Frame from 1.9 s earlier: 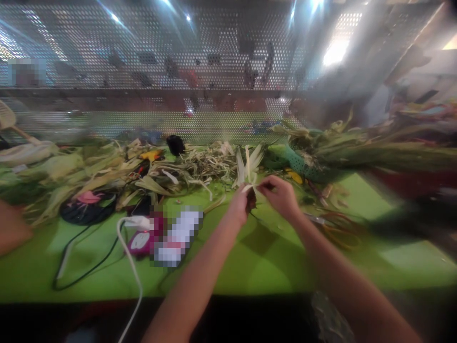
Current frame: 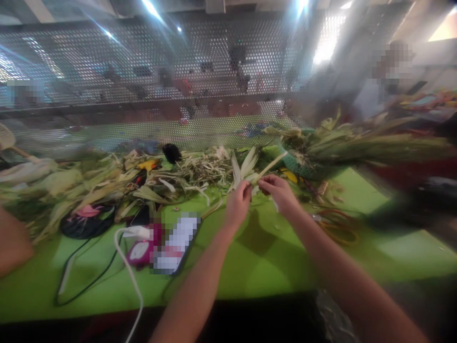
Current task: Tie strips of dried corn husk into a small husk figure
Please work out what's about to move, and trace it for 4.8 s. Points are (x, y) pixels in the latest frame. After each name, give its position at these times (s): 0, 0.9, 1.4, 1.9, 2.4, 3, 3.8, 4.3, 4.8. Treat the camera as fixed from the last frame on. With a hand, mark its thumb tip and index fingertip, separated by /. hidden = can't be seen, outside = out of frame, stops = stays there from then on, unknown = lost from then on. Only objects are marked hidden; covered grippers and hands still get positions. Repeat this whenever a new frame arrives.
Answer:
small knotted corn husk figure: (254, 183) (244, 186) (238, 187) (252, 183) (255, 183) (257, 191) (253, 184) (261, 193) (262, 186)
left hand: (251, 189)/(253, 191) (247, 183)/(245, 187) (242, 181)/(238, 186) (252, 184)/(247, 190) (256, 188)/(253, 194) (255, 193)/(255, 198) (250, 187)/(253, 189) (261, 199)/(265, 201) (260, 190)/(253, 190)
right hand: (258, 181)/(260, 183) (250, 195)/(246, 199) (244, 203)/(241, 203) (257, 185)/(260, 186) (260, 185)/(263, 183) (255, 188)/(252, 190) (257, 182)/(257, 183) (259, 185)/(259, 184) (270, 172)/(268, 169)

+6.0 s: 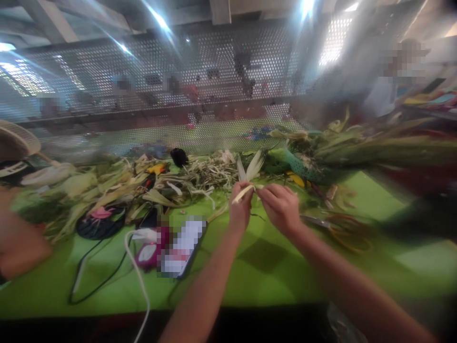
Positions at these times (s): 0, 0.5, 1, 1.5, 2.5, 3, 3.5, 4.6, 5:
small knotted corn husk figure: (253, 189) (258, 188) (259, 188) (257, 189) (261, 195) (256, 191) (250, 189) (252, 191) (258, 189)
left hand: (251, 187)/(249, 187) (255, 192)/(257, 188) (255, 192)/(257, 189) (254, 190)/(253, 190) (263, 196)/(259, 197) (257, 190)/(251, 190) (248, 186)/(243, 186) (254, 188)/(248, 189) (260, 194)/(257, 190)
right hand: (261, 195)/(258, 197) (263, 191)/(263, 193) (263, 192)/(263, 191) (263, 191)/(262, 192) (260, 189)/(266, 198) (265, 186)/(259, 194) (259, 196)/(257, 194) (260, 196)/(255, 196) (263, 191)/(264, 190)

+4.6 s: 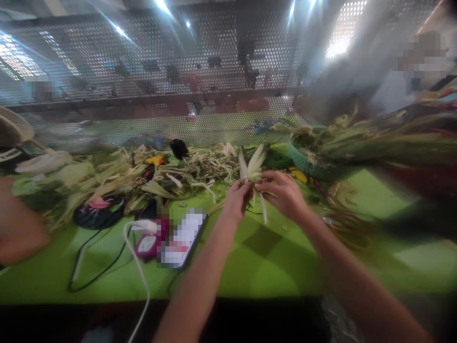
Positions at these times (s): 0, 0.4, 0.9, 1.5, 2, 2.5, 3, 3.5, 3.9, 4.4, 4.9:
small knotted corn husk figure: (254, 185) (260, 183) (263, 183) (259, 185) (259, 188) (262, 187) (262, 188) (265, 186) (267, 191) (259, 189) (261, 187)
left hand: (256, 182)/(250, 183) (262, 188)/(259, 184) (263, 188)/(262, 184) (258, 186)/(255, 181) (261, 191)/(253, 182) (271, 201)/(262, 170) (272, 201)/(259, 167) (269, 196)/(267, 179) (265, 201)/(266, 191) (261, 198)/(265, 185) (255, 197)/(263, 181)
right hand: (262, 191)/(257, 190) (265, 185)/(267, 184) (266, 184)/(272, 187) (265, 189)/(266, 183) (269, 190)/(265, 184) (262, 187)/(270, 184) (262, 189)/(264, 187) (266, 182)/(269, 182) (277, 174)/(275, 174) (264, 189)/(264, 190) (269, 189)/(265, 190)

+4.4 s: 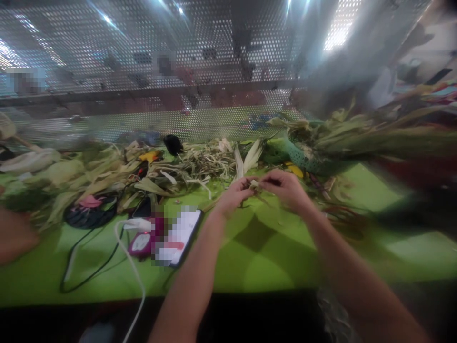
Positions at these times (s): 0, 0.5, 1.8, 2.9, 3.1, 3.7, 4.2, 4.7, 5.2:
left hand: (257, 194)/(260, 181) (251, 193)/(259, 177) (257, 184)/(243, 166) (254, 183)/(249, 183) (254, 183)/(249, 183) (250, 189)/(251, 183) (256, 183)/(261, 180) (258, 191)/(257, 193) (256, 192)/(260, 188)
right hand: (259, 184)/(259, 186) (264, 184)/(260, 186) (261, 182)/(262, 182) (263, 177)/(272, 166) (261, 177)/(271, 171) (265, 176)/(272, 169) (258, 189)/(256, 173) (266, 174)/(267, 177) (277, 166)/(283, 158)

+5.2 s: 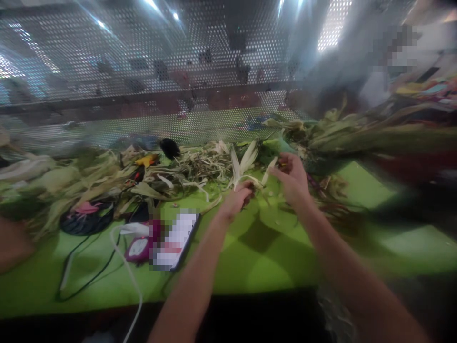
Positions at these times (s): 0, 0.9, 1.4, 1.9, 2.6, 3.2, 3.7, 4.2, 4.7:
small knotted corn husk figure: (259, 186) (252, 183) (250, 183) (245, 182) (256, 183) (253, 186) (251, 180) (254, 181) (256, 180)
left hand: (253, 193)/(256, 189) (254, 187)/(255, 182) (253, 181)/(253, 185) (244, 174)/(245, 182) (257, 182)/(252, 189) (267, 194)/(266, 195) (248, 177)/(250, 183) (251, 178)/(252, 183) (254, 184)/(255, 183)
right hand: (272, 167)/(278, 159) (265, 173)/(266, 175) (254, 183)/(258, 188) (255, 183)/(261, 189) (261, 173)/(269, 181) (255, 182)/(257, 185) (257, 177)/(259, 181) (260, 177)/(264, 180) (264, 172)/(269, 177)

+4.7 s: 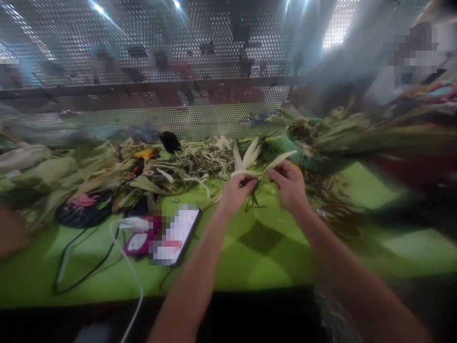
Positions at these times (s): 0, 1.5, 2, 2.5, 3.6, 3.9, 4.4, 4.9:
small knotted corn husk figure: (260, 177) (256, 178) (255, 179) (258, 181) (257, 179) (258, 180) (254, 182) (246, 179)
left hand: (257, 181)/(258, 181) (258, 180)/(256, 177) (257, 179)/(254, 180) (261, 185)/(259, 183) (260, 180)/(257, 182) (259, 179)/(259, 181) (257, 181)/(255, 184) (248, 174)/(245, 175)
right hand: (268, 169)/(273, 174) (261, 175)/(265, 178) (260, 176)/(260, 175) (264, 173)/(272, 181) (260, 176)/(262, 178) (260, 176)/(264, 178) (256, 181)/(260, 179) (249, 188)/(252, 183)

